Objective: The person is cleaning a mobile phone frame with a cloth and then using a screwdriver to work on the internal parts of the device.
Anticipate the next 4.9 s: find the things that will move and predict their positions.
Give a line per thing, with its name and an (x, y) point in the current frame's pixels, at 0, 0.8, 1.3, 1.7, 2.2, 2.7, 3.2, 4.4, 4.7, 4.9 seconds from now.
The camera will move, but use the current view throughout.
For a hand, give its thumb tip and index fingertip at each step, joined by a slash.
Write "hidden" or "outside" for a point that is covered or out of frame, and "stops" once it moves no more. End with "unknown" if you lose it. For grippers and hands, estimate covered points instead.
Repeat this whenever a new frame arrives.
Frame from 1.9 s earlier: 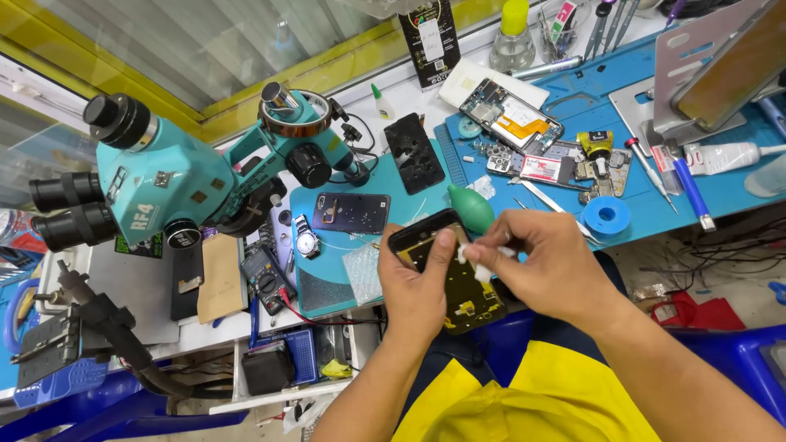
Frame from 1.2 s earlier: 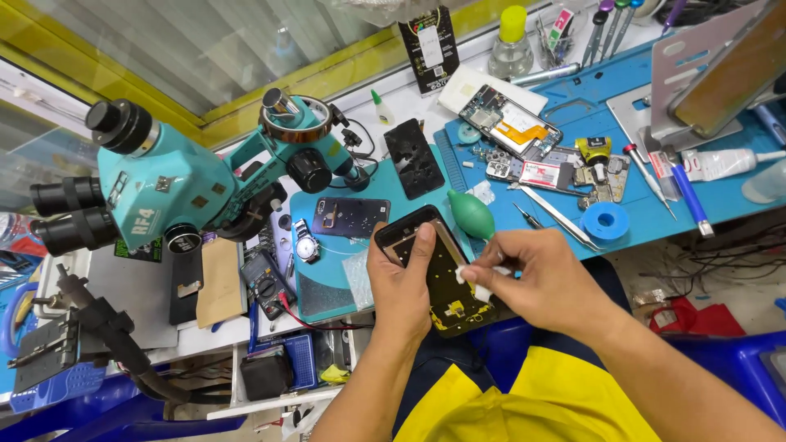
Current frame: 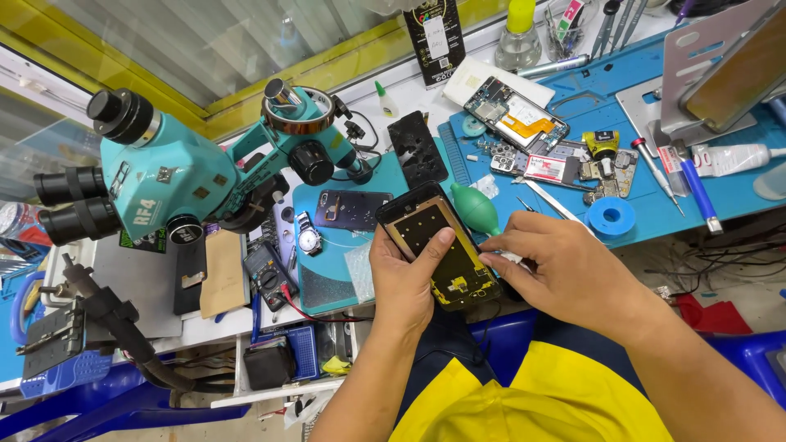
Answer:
black phone frame: (437, 247) (445, 250) (444, 245) (440, 239) (440, 240) (437, 239) (446, 249) (456, 243) stops
small white cleaning cloth: (506, 257) (517, 268) (509, 262) (511, 257) (510, 251) (505, 249) (508, 239) (678, 209) (543, 233) (525, 239)
left hand: (447, 232)/(418, 214) (441, 245)/(425, 217) (446, 238)/(421, 214) (442, 230)/(418, 212) (441, 223)/(422, 207) (437, 221)/(416, 200) (445, 222)/(431, 203) (462, 228)/(438, 202) (460, 228)/(425, 199) (462, 229)/(429, 200)
right hand: (489, 262)/(479, 251) (493, 274)/(487, 274) (492, 273)/(485, 264) (489, 267)/(477, 256) (494, 259)/(484, 249) (483, 249)/(482, 247) (490, 236)/(488, 227) (671, 206)/(674, 192) (541, 239)/(532, 225) (523, 248)/(528, 232)

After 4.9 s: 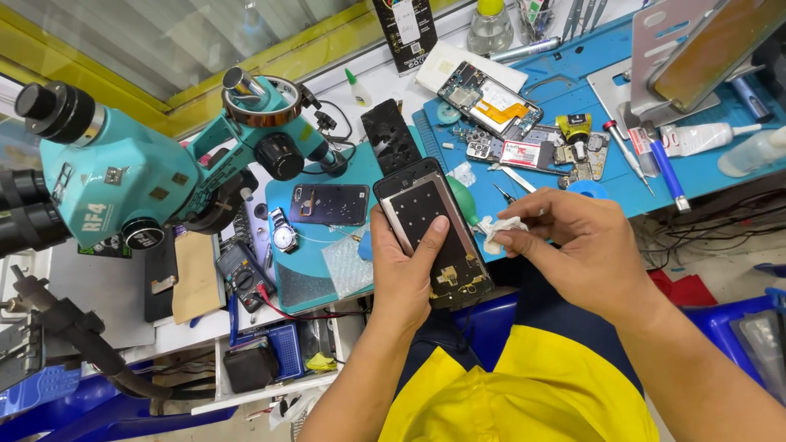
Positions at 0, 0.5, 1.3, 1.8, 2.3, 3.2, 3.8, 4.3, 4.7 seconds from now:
black phone frame: (432, 236) (437, 237) (429, 234) (432, 238) (414, 238) (404, 224) (393, 228) (393, 230) (410, 243)
small white cleaning cloth: (501, 228) (473, 235) (465, 235) (461, 218) (529, 139) (473, 242) (454, 240) (450, 238) (462, 238)
left hand: (438, 221)/(404, 192) (444, 217)/(415, 201) (439, 213)/(411, 195) (436, 211)/(417, 195) (400, 209)/(385, 186) (413, 209)/(375, 187) (417, 215)/(368, 199) (419, 220)/(371, 206) (426, 230)/(398, 211)
right hand: (500, 238)/(504, 222) (470, 233)/(483, 239) (470, 229)/(487, 246) (472, 213)/(490, 230) (526, 134)/(542, 129) (457, 242)/(459, 237) (461, 222)/(443, 220) (450, 228)/(435, 225) (452, 230)/(452, 229)

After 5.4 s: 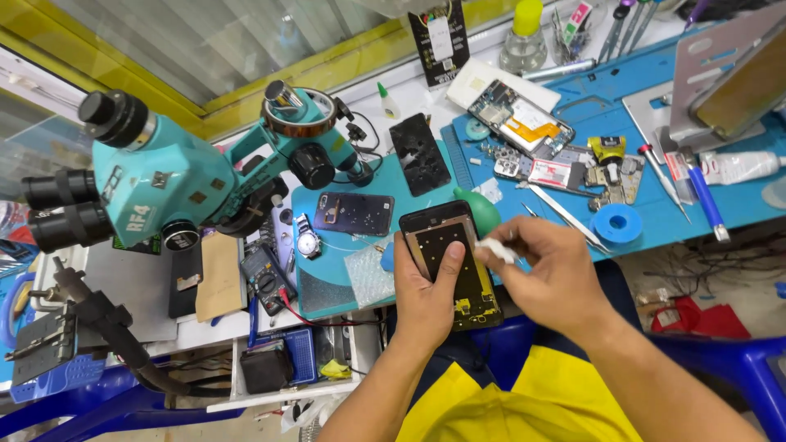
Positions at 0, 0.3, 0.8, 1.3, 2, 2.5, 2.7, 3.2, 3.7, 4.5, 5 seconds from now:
black phone frame: (451, 265) (447, 260) (448, 257) (440, 247) (430, 241) (444, 252) (434, 243) (443, 251) (418, 241) stops
small white cleaning cloth: (496, 249) (494, 264) (495, 238) (494, 257) (496, 276) (496, 257) (499, 279) (501, 268) (524, 216) (489, 265) (489, 269)
left hand: (463, 245)/(442, 227) (443, 240)/(422, 218) (457, 231)/(435, 214) (438, 217)/(424, 210) (427, 218)/(408, 208) (443, 219)/(427, 211) (431, 213)/(416, 210) (445, 221)/(429, 211) (400, 215)/(385, 196) (413, 214)/(389, 204) (422, 215)/(401, 206)
right hand: (485, 251)/(488, 252) (483, 267)/(484, 264) (482, 236)/(483, 239) (480, 258)/(483, 260) (485, 277)/(491, 281) (487, 254)/(488, 259) (491, 281)/(493, 286) (488, 262)/(493, 270) (515, 218)/(519, 212) (494, 272)/(486, 250) (489, 278)/(492, 287)

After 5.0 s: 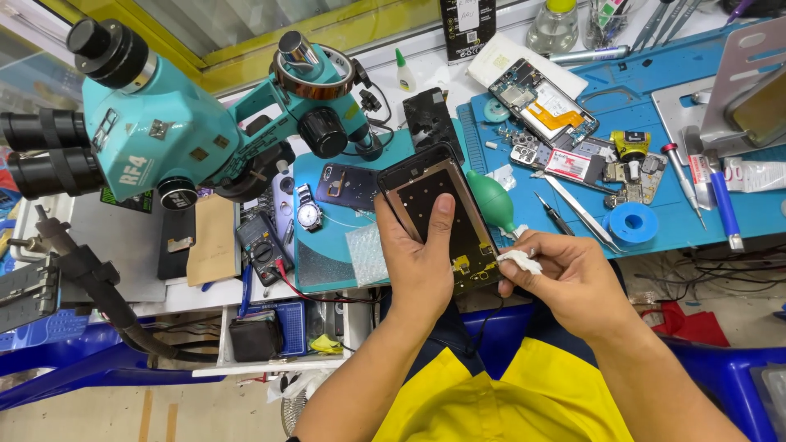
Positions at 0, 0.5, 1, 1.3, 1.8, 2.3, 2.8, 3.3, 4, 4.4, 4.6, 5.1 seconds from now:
black phone frame: (438, 220) (447, 225) (441, 223) (451, 226) (451, 216) (466, 227) (473, 236) (492, 255) (519, 262) (469, 213) (473, 220) (469, 238)
small white cleaning cloth: (519, 260) (517, 257) (514, 256) (518, 251) (669, 172) stops
left hand: (444, 196)/(421, 184) (453, 201)/(430, 191) (441, 195)/(419, 184) (453, 202)/(423, 186) (437, 190)/(417, 168) (458, 197)/(435, 172) (469, 208)/(453, 183) (490, 225)/(481, 197) (395, 211)/(503, 216) (461, 214)/(446, 178) (471, 224)/(453, 186) (467, 228)/(468, 206)
right hand: (501, 268)/(503, 278) (504, 264)/(509, 273) (490, 264)/(492, 266) (498, 257)/(501, 267) (719, 220)/(749, 162) (549, 352)/(520, 268) (520, 303)/(507, 218) (542, 251)/(546, 169) (576, 209)/(564, 219) (564, 280)/(538, 236) (550, 245)/(587, 169) (563, 257)/(561, 242)

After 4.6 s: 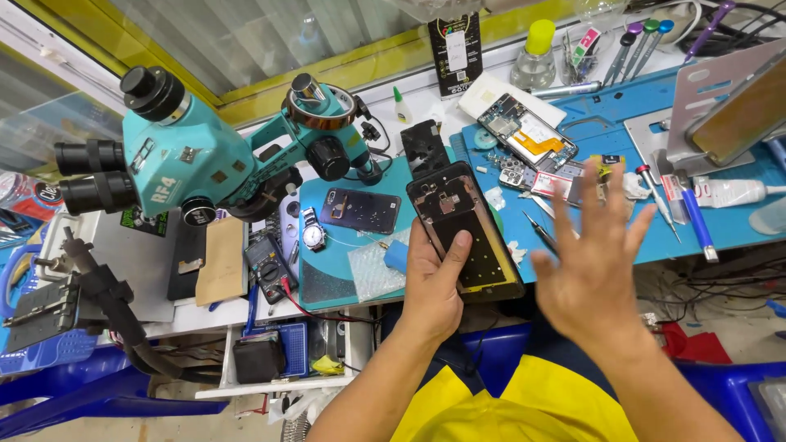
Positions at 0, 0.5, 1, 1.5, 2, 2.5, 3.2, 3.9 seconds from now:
black phone frame: (464, 232) (461, 249) (458, 246) (460, 250) (462, 250) (491, 270) (503, 243) (476, 253)
left hand: (461, 234)/(445, 203) (459, 239)/(460, 220) (464, 249)/(451, 217) (467, 254)/(453, 224) (470, 255)/(453, 223) (494, 273)/(484, 244) (490, 258)/(479, 208) (481, 254)/(447, 218)
right hand: (531, 249)/(557, 181) (546, 263)/(544, 249) (496, 278)/(490, 232) (494, 283)/(492, 229) (498, 282)/(503, 227) (583, 233)/(584, 187) (498, 285)/(505, 229) (503, 267)/(501, 224)

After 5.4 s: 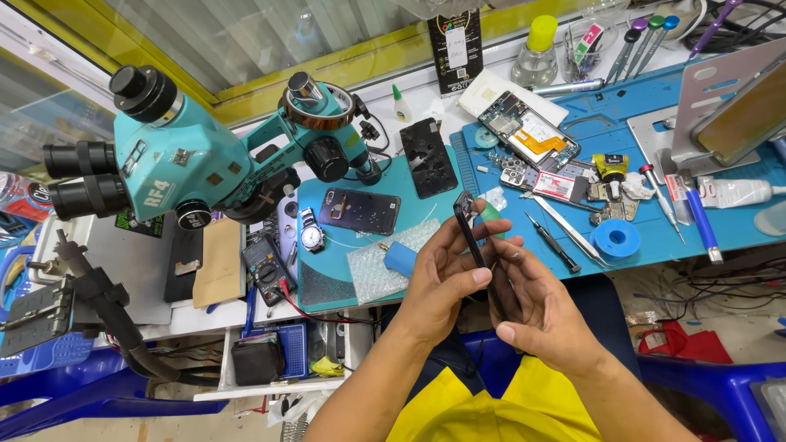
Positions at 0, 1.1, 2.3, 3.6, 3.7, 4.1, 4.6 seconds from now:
black phone frame: (483, 265) (484, 266) (450, 241) (224, 382) (229, 378) (298, 335) (322, 323)
blue mini rotary tool: (400, 259) (400, 259) (400, 259) (306, 280) (305, 280) (296, 290) hidden
left hand: (488, 270)/(484, 204) (482, 260)/(484, 211) (450, 238)/(438, 227) (213, 384)/(220, 348) (215, 382)/(224, 344) (277, 334)/(301, 299) (317, 310)/(311, 286)
right hand: (500, 324)/(494, 243) (500, 327)/(493, 247) (565, 234)/(525, 271) (324, 297)/(313, 268) (306, 302)/(323, 272) (394, 358)/(364, 300) (618, 141)/(633, 122)

